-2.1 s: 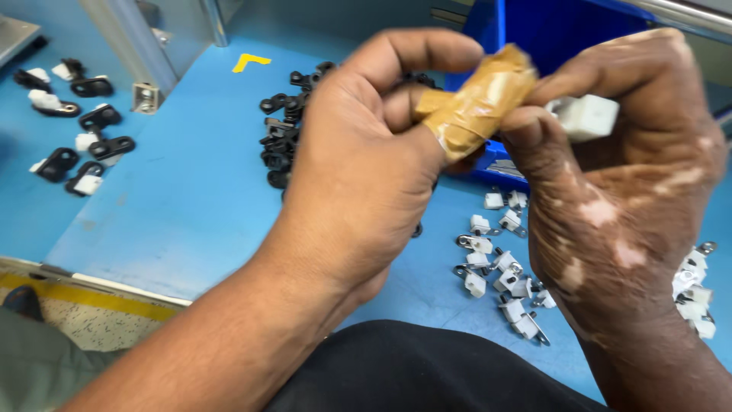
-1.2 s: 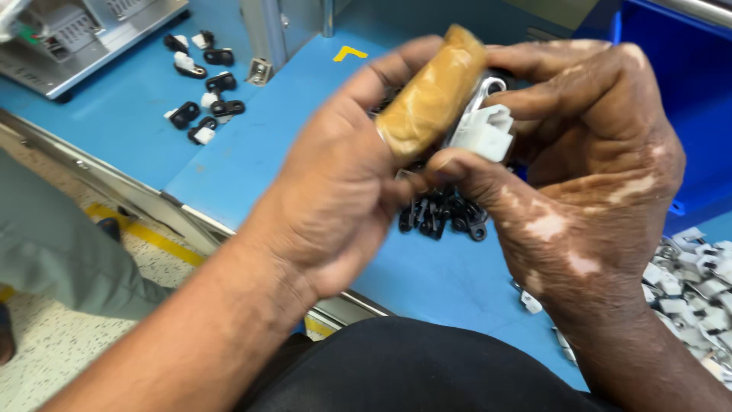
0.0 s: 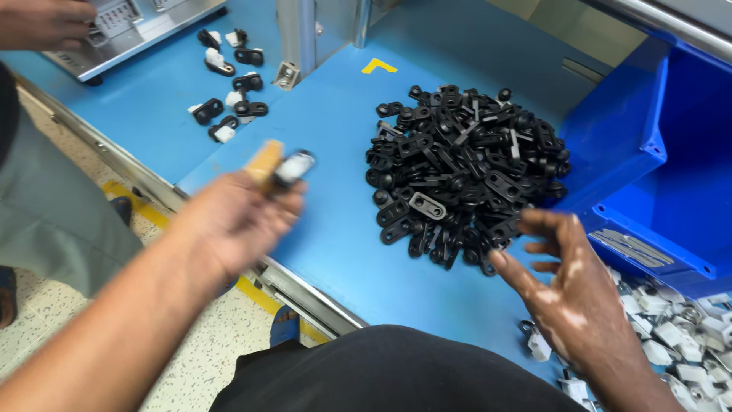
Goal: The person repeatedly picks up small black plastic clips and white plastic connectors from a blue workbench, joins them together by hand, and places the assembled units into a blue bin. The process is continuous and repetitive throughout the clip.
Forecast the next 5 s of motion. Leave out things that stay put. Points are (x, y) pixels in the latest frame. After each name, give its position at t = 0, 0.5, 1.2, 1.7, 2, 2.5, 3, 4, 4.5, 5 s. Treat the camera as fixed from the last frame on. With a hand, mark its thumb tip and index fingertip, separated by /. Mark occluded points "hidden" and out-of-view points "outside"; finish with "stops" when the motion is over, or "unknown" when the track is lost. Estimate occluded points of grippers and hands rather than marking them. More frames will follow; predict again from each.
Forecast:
white plastic connector: (293, 168) (239, 79) (239, 79) (239, 79) (239, 79) (239, 79) hidden hidden hidden hidden
black plastic clip: (295, 162) (233, 71) (233, 71) (233, 71) (233, 71) (233, 71) hidden hidden hidden hidden
white plastic connector: hidden hidden (497, 290) (523, 208) (501, 188) (494, 176) (522, 135) (562, 163) (672, 182) (707, 212)
black plastic clip: hidden hidden hidden (451, 199) (457, 213) (463, 167) (489, 170) (574, 158) (628, 150) (719, 190)
left hand: (262, 170)/(283, 171) (180, 88)/(166, 77) (412, 209)/(405, 193) (420, 221)/(443, 184) (438, 195)/(453, 189) (439, 184)/(462, 186) (476, 162)/(491, 114) (492, 165)/(502, 112) (575, 158)/(583, 116) (691, 164)/outside
right hand: (492, 258)/(530, 225) (494, 318)/(507, 288) (495, 304)/(496, 284) (540, 226)/(533, 198) (508, 210)/(511, 177) (514, 193)/(522, 156) (526, 163)/(553, 124) (540, 177)/(608, 153) (636, 182)/(663, 164) (696, 205)/outside

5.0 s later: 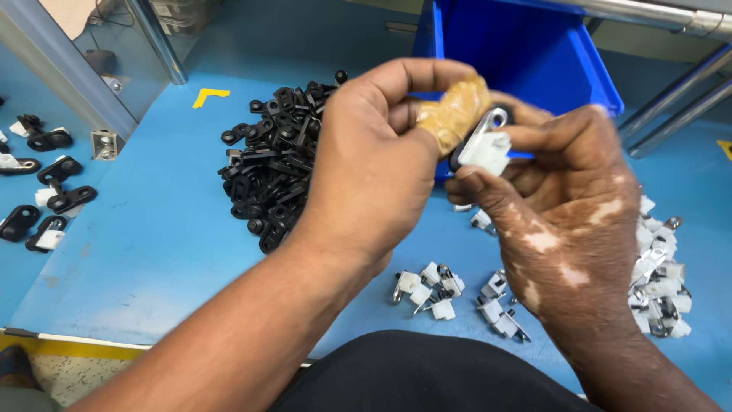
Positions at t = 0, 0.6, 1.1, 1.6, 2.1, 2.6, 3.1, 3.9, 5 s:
white plastic connector: (486, 152) (434, 174) (269, 181) (73, 190) stops
black plastic clip: (471, 137) (405, 173) (199, 175) (78, 175) stops
white plastic connector: hidden hidden (429, 294) (439, 236) (441, 191) (457, 190) (467, 150) (515, 133) (588, 154)
black plastic clip: hidden hidden hidden hidden (384, 231) (395, 179) (389, 199) (392, 165) hidden
left hand: (454, 116)/(475, 71) (386, 174)/(401, 167) (64, 166)/(41, 161) (254, 140)/(247, 124) (384, 203)/(405, 207) (404, 188)/(440, 189) (425, 177)/(434, 128) (409, 125)/(429, 123) (550, 127)/(577, 72)
right hand: (456, 161)/(502, 127) (395, 215)/(439, 176) (409, 316)/(417, 281) (447, 244)/(431, 221) (442, 213)/(448, 178) (468, 202)/(469, 169) (459, 180)/(478, 139) (471, 159)/(529, 122) (569, 170)/(617, 144)

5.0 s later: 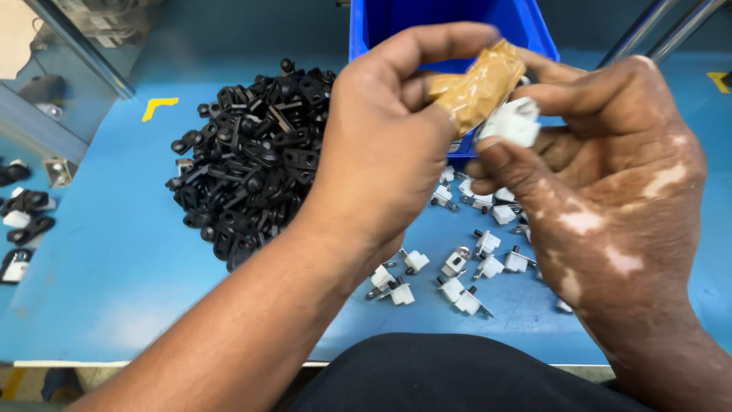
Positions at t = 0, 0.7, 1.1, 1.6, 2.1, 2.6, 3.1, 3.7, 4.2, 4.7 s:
white plastic connector: (511, 124) (433, 169) (46, 221) hidden hidden hidden hidden hidden hidden hidden
black plastic clip: hidden (407, 171) (51, 207) (35, 202) stops
white plastic connector: hidden hidden hidden (427, 225) (426, 168) (440, 146) (429, 165) (428, 97) (451, 107) (445, 96)
black plastic clip: hidden hidden hidden (186, 158) (306, 226) (351, 198) (319, 188) (352, 176) (339, 197) hidden
left hand: (476, 96)/(500, 25) (390, 173)/(400, 147) (30, 217)/(4, 215) (175, 169)/(178, 162) (338, 203)/(351, 203) (362, 170)/(383, 167) (361, 172)/(396, 173) (359, 168)/(356, 102) (377, 126)/(384, 100) (327, 138)/(328, 109)
right hand: (490, 146)/(543, 108) (419, 209)/(447, 148) (396, 292)/(415, 259) (416, 241)/(432, 222) (370, 204)/(387, 162) (425, 165)/(433, 125) (419, 188)/(418, 155) (394, 126)/(400, 99) (386, 156)/(435, 104) (340, 147)/(397, 104)

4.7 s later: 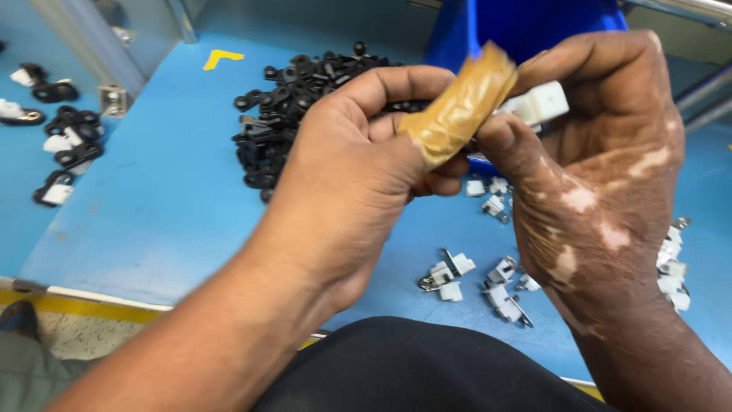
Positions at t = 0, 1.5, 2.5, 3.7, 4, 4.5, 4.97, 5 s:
white plastic connector: (538, 104) (618, 159) (127, 155) stops
black plastic clip: hidden outside (108, 152) stops
white plastic connector: hidden hidden (431, 269) (529, 183) (538, 153) (577, 148) (638, 138) (627, 142)
black plastic clip: hidden hidden hidden (477, 164) (519, 191) (519, 186) (561, 186) (555, 187)
left hand: (455, 115)/(450, 88) (599, 143)/(622, 83) (298, 215)/(282, 191) (413, 176)/(437, 186) (471, 150)/(485, 130) (458, 153)/(470, 124) (489, 144)/(488, 119) (491, 149)/(489, 120)
right hand: (486, 125)/(544, 95) (610, 175)/(684, 159) (424, 287)/(421, 261) (489, 184)/(499, 149) (502, 155)/(504, 127) (507, 164)/(553, 113) (542, 151)/(610, 105) (543, 153)/(609, 106)

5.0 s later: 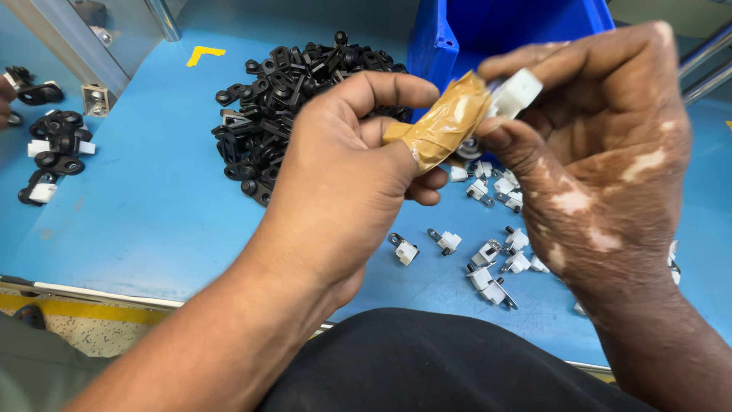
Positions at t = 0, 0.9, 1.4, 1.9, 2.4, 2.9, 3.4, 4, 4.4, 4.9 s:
white plastic connector: (515, 93) (530, 97) (486, 126) (485, 117) (110, 167) (133, 166) stops
black plastic clip: (463, 151) hidden hidden (499, 75) (96, 159) (143, 156) stops
white plastic connector: (406, 252) (406, 252) (406, 252) (406, 252) (406, 252) (390, 238) (422, 227) hidden hidden hidden
black plastic clip: hidden hidden hidden hidden hidden hidden (252, 208) (289, 191) (326, 173) (414, 135)
left hand: (443, 128)/(444, 99) (466, 92)/(455, 10) (451, 101)/(439, 31) (429, 107)/(431, 67) (80, 172)/(75, 155) (268, 222)/(264, 208) (255, 239)/(246, 217) (310, 227)/(326, 190) (305, 193)/(318, 155) (389, 140)/(422, 141)
right hand: (480, 124)/(550, 73) (494, 122)/(516, 88) (460, 158)/(516, 122) (430, 148)/(501, 102) (420, 285)/(419, 235) (419, 242)/(409, 236) (412, 229)/(410, 196) (354, 214)/(348, 183) (355, 177)/(356, 140) (449, 152)/(460, 117)

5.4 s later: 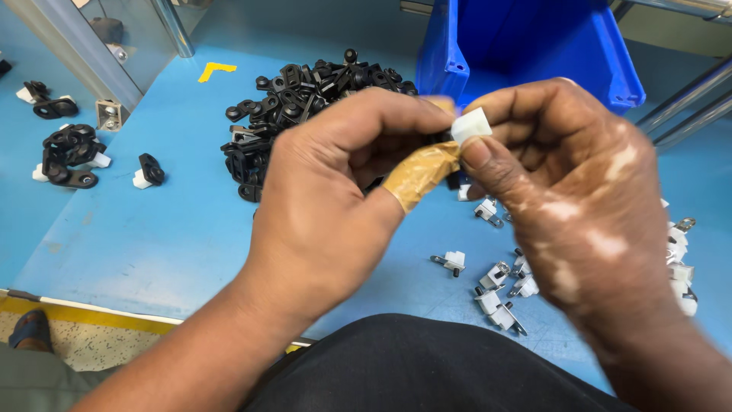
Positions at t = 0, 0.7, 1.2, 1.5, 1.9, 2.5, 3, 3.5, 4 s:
white plastic connector: (470, 126) (527, 125) (506, 138) (511, 151) hidden (481, 167) hidden (431, 232) (96, 163)
black plastic clip: (453, 169) (481, 138) (466, 163) (468, 149) (471, 126) (466, 143) (465, 156) (463, 169) (90, 181)
left hand: (442, 161)/(459, 107) (458, 144)/(461, 125) (471, 112)/(479, 67) (466, 134)/(465, 114) (435, 126)/(436, 95) (442, 129)/(456, 81) (465, 172)/(471, 129) (442, 156)/(460, 136) (96, 162)/(67, 156)
right hand: (459, 149)/(470, 124) (493, 156)/(546, 111) (485, 158)/(558, 98) (494, 157)/(552, 104) (501, 131)/(509, 115) (461, 178)/(517, 150) (435, 226)/(515, 177) (431, 222)/(504, 176) (437, 292)/(442, 263)

